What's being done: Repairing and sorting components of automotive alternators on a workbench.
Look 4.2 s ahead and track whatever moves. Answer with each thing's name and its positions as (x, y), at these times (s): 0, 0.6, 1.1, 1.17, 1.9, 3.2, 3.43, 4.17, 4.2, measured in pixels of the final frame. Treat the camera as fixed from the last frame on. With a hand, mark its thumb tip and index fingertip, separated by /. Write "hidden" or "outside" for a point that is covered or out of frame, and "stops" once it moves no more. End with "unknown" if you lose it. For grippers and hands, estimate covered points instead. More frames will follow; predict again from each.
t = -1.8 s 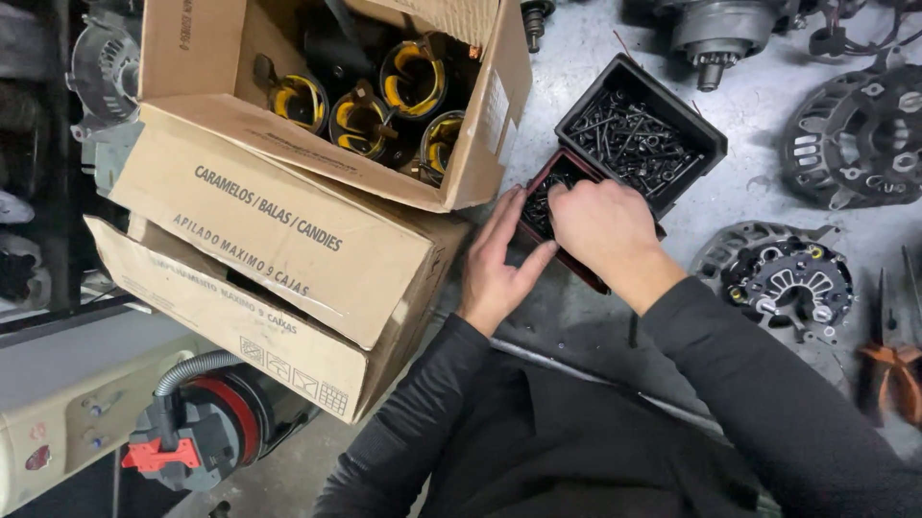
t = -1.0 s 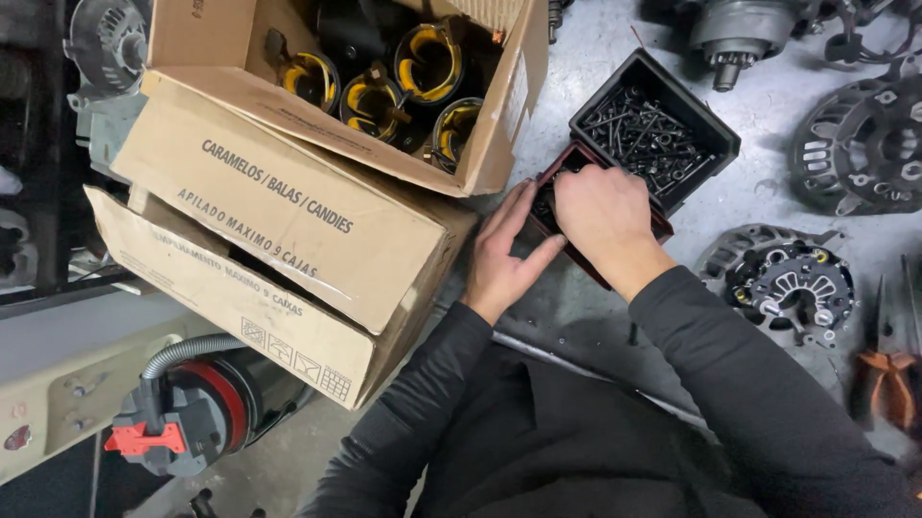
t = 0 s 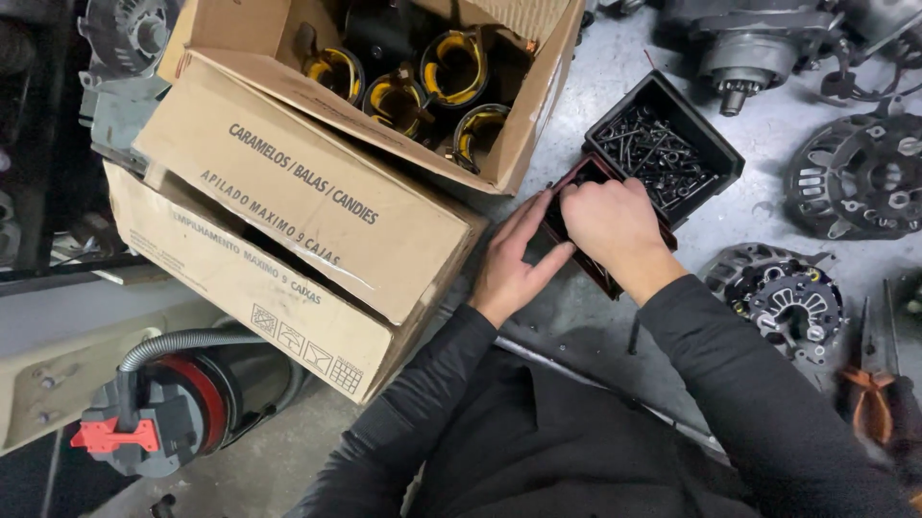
small bunch of screws: hidden (601, 253) (630, 311) (631, 318) (705, 398) (579, 346) (593, 348) (627, 358) (626, 358)
left hand: (568, 247)/(544, 189) (593, 266)/(586, 234) (618, 308)/(634, 300) (622, 316)/(639, 307) (703, 407)/(706, 380) (608, 361)/(604, 351) (616, 363)/(615, 353) (651, 374)/(648, 363) (652, 375)/(649, 364)
right hand: (580, 211)/(584, 210) (619, 257)/(606, 250) (655, 321)/(633, 312) (663, 325)/(641, 316) (723, 415)/(711, 394) (720, 345)/(732, 332) (704, 354)/(720, 345) (830, 471)/(867, 471) (825, 468)/(862, 467)

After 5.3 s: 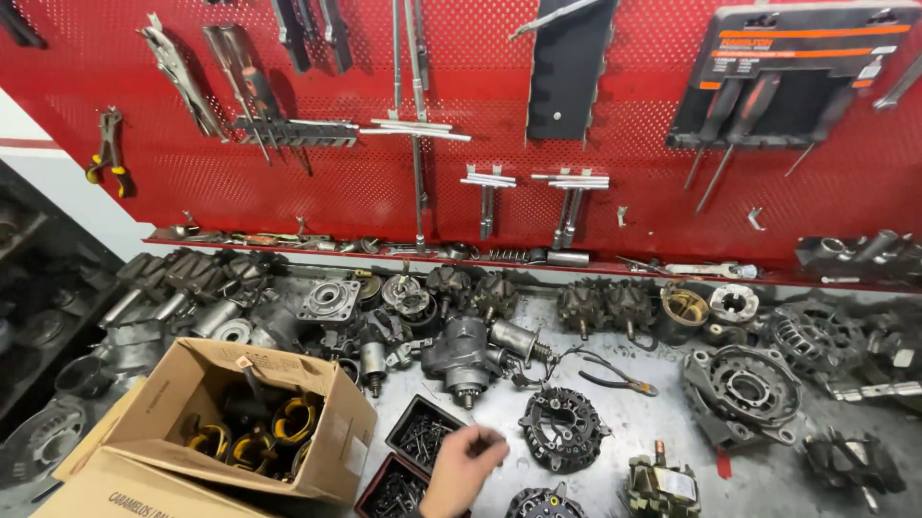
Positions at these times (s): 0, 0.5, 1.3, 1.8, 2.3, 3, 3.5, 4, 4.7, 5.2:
red and black screwdriver: (742, 127) (742, 127) (670, 385) (548, 505) outside (552, 517) outside outside outside outside
small bunch of screws: (480, 445) (471, 478) outside hidden hidden hidden hidden hidden hidden hidden

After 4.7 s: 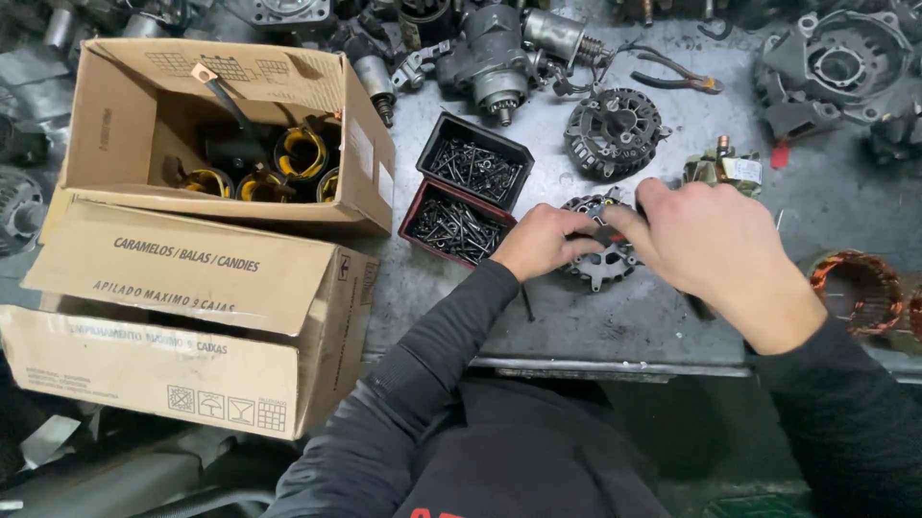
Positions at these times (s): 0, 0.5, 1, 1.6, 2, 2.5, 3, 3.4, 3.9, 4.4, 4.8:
red and black screwdriver: (611, 230) (609, 222) (559, 232) (725, 226) (728, 219) (729, 221) (705, 202) (695, 198) (700, 204) (694, 204) (703, 188)
left hand: (598, 251)/(598, 234) (591, 248)/(599, 237) (596, 250)/(574, 226) (564, 261)/(565, 240) (603, 263)/(611, 228) (647, 270)/(663, 225) (681, 232)/(674, 213) (668, 233)/(674, 217) (671, 235)/(687, 216) (673, 234)/(670, 220) (668, 234)/(660, 216)
right hand: (616, 221)/(653, 211) (600, 238)/(629, 212) (601, 233)/(622, 203) (750, 220)/(765, 212) (740, 217)/(760, 212) (724, 220)/(766, 214) (695, 215)/(722, 184) (715, 209)/(721, 184) (702, 214)/(759, 211) (689, 234)/(714, 181) (703, 202)/(734, 188)

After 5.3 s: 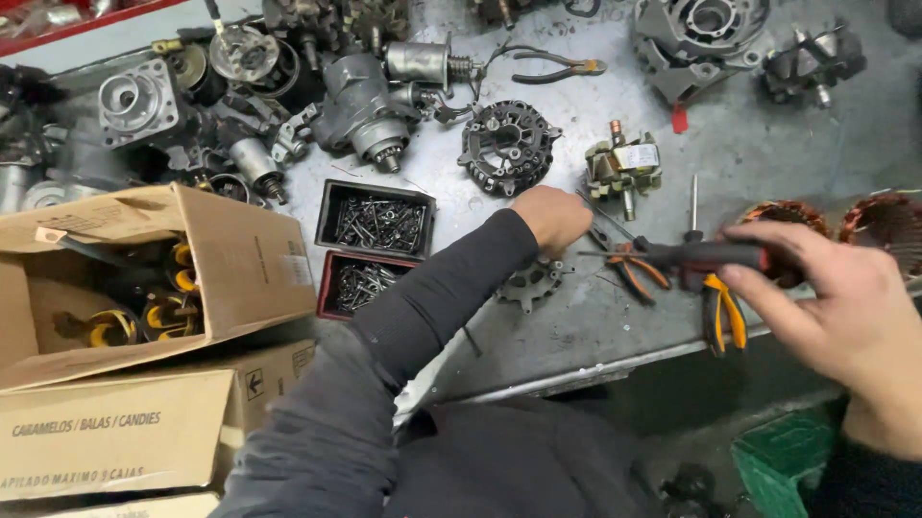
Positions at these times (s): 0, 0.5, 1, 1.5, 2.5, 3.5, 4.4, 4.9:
alternator end housing with rectifier: (524, 269) (524, 269) (524, 269) (524, 269) (524, 269) (524, 269) (524, 269) (502, 265)
red and black screwdriver: (699, 256) (694, 324) (706, 333) (665, 348) (497, 267) (481, 267) (475, 307) (560, 355)
small bunch of screws: hidden hidden (581, 232) (557, 271) (444, 277) hidden hidden hidden
left hand: (555, 245)/(560, 234) (560, 239)/(557, 225) (564, 197)/(591, 211) (551, 239)/(568, 253) (461, 283)/(454, 263) (471, 263)/(474, 249) (466, 272)/(462, 260) (476, 318)/(476, 239)
right hand: (730, 274)/(742, 229) (745, 344)/(750, 314) (785, 309)/(762, 299) (740, 307)/(716, 297) (539, 231)/(552, 214) (520, 233)/(540, 214) (563, 270)/(559, 240) (593, 375)/(598, 366)

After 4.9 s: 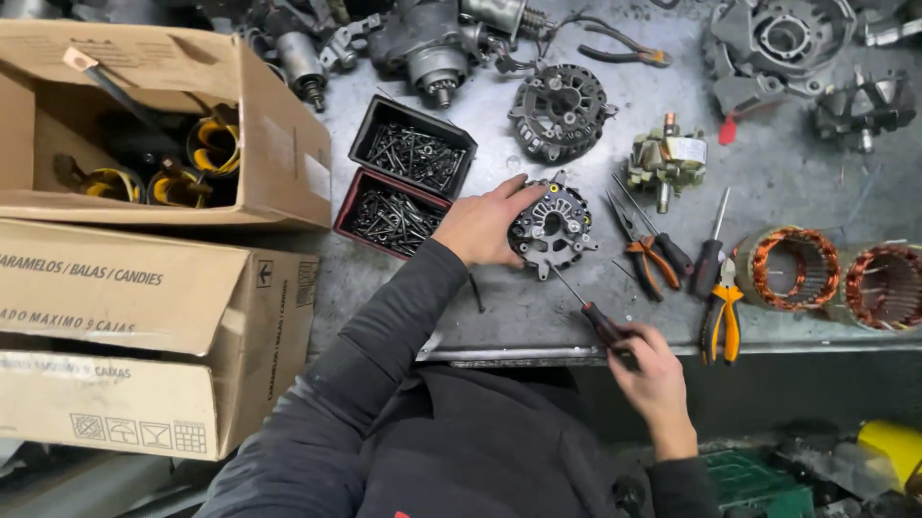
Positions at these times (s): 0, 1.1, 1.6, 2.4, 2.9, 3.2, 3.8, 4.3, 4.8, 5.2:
alternator end housing with rectifier: (550, 226) (568, 203) (592, 211) (596, 206) (592, 201) (591, 201) (588, 207) (572, 213) (669, 205) (733, 216)
red and black screwdriver: (596, 318) (666, 308) stops
black-handled thin screwdriver: (661, 240) (628, 329) (617, 338) (651, 295) (628, 306) (637, 299) (681, 324) (646, 233) (850, 275) (748, 296)
left hand: (520, 265)/(543, 186) (569, 258)/(543, 191) (596, 242)/(576, 171) (606, 240)/(566, 186) (605, 235)/(563, 183) (605, 235)/(560, 188) (594, 219)/(547, 179) (571, 232)/(523, 186) (598, 187)/(597, 110) (635, 185)/(652, 66)
right hand: (611, 353)/(620, 345) (631, 354)/(644, 333) (615, 360)/(619, 340) (659, 306)/(661, 316) (631, 337)/(636, 317) (633, 338)/(633, 305) (663, 333)/(681, 325) (605, 236)/(614, 244) (747, 232)/(790, 252) (778, 224)/(821, 239)

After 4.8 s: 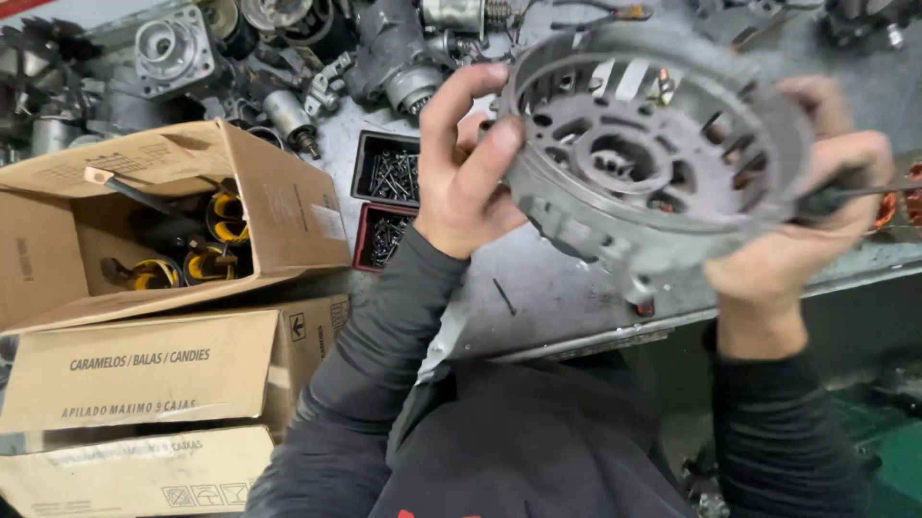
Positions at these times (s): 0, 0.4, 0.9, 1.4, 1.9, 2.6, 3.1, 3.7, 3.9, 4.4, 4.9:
alternator end housing with rectifier: (648, 161) (714, 156) (604, 250) (587, 297) (566, 239) (549, 233) stops
black-handled thin screwdriver: (836, 197) (739, 247) (706, 264) (658, 303) (745, 225) (628, 216) stops
small bunch of screws: hidden hidden hidden hidden (508, 254) hidden hidden (499, 282) (501, 282) (503, 269) (443, 320)
left hand: (561, 168)/(514, 102) (575, 165)/(530, 50) (576, 305)/(544, 200) (571, 329)/(543, 267) (500, 230)/(523, 212) (482, 281)/(485, 241) (488, 320)/(496, 295) (479, 279)/(491, 272) (488, 277)/(502, 271) (492, 275)/(501, 262) (456, 310)/(450, 300)
right hand: (732, 170)/(788, 177) (760, 153)/(817, 155) (639, 283)/(666, 271) (615, 321)/(623, 326) (716, 235)/(750, 234) (607, 208)/(581, 189) (596, 190)/(589, 178) (512, 292)/(503, 276) (514, 283)/(505, 268) (510, 264)/(500, 251) (530, 206)/(528, 187)

